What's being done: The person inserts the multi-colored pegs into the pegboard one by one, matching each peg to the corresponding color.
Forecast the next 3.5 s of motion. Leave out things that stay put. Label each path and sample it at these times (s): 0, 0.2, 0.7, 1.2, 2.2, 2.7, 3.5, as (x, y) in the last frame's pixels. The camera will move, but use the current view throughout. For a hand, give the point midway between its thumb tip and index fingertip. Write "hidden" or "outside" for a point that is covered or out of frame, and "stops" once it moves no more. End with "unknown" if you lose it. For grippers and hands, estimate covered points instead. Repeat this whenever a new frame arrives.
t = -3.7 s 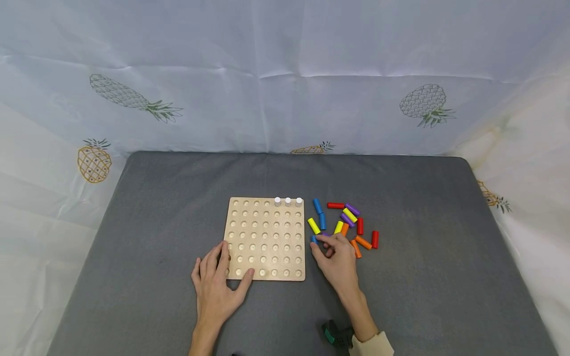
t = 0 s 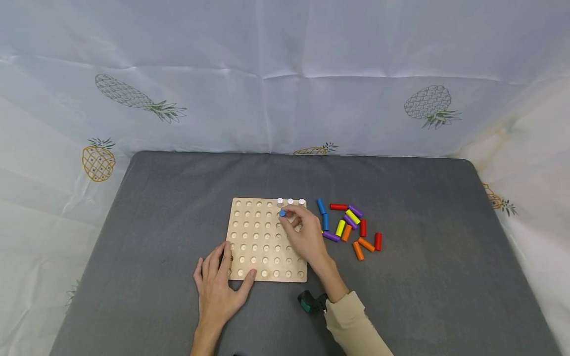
right hand: (279, 216) (277, 215) (275, 215) (277, 214) (284, 218) (297, 221) (323, 218)

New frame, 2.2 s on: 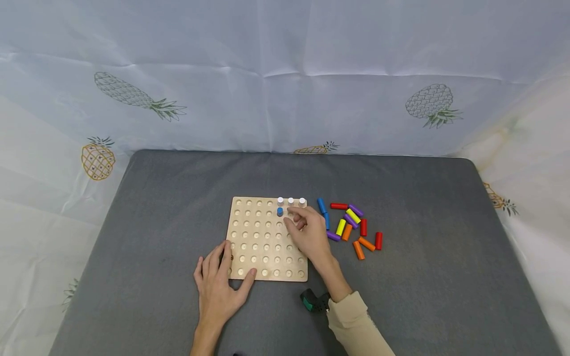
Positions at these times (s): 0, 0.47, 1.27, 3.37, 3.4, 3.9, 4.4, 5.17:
blue peg: (327, 222) (327, 220) (328, 218) (327, 221) (327, 221) (324, 218) (317, 214) (300, 212)
right hand: (285, 217) (297, 220) (323, 218) (322, 218) (322, 217) (319, 215) (314, 214) (295, 215)

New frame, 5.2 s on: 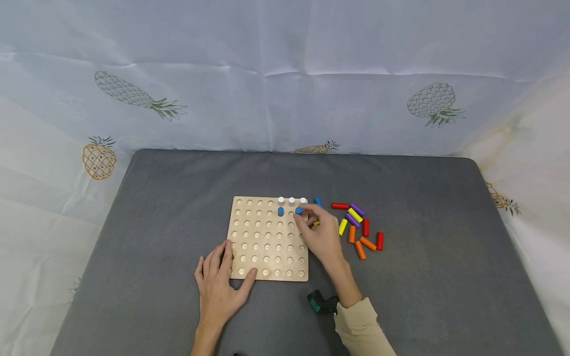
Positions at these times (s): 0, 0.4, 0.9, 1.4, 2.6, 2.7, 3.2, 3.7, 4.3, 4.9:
right hand: (296, 215) (292, 213) (289, 212) (289, 213) (291, 213) (292, 213) (302, 211) (314, 206) (318, 205) (319, 209)

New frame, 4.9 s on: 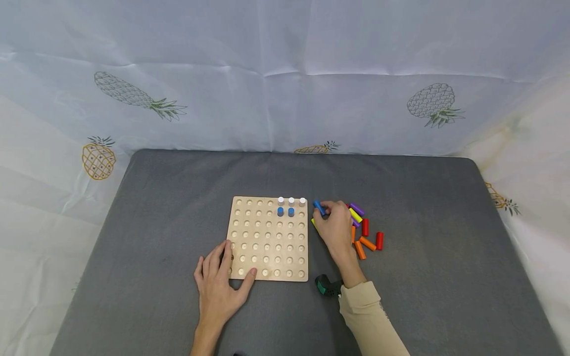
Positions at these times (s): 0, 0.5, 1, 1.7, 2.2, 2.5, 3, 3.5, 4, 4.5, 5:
blue peg: (320, 208) (319, 209) (316, 210) (303, 208) stops
right hand: (319, 209) (317, 208) (312, 208) (302, 210) stops

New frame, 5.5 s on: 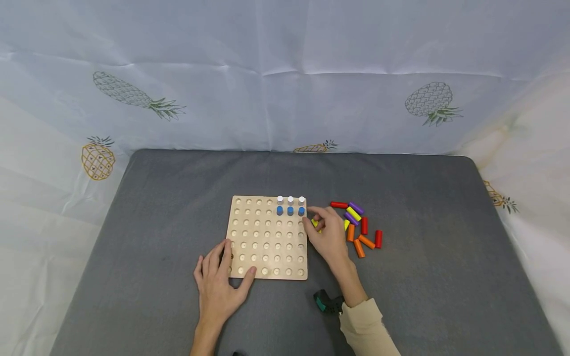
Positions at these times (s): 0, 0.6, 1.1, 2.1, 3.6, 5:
yellow peg: (315, 222) (317, 226) (317, 226) (318, 225) (302, 218) (279, 222)
right hand: (305, 217) (313, 223) (314, 226) (313, 224) (300, 221) (276, 226)

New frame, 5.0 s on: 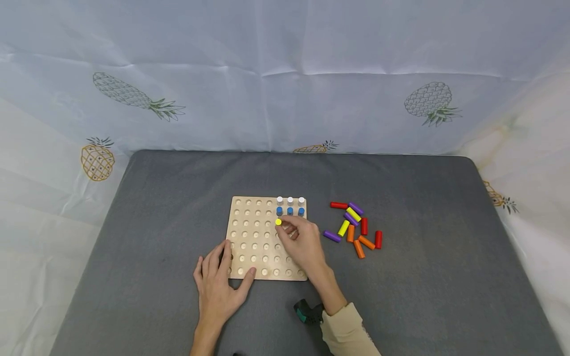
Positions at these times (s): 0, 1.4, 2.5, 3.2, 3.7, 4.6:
right hand: (276, 226) (285, 227) (347, 225) (348, 228) (343, 228) (338, 228)

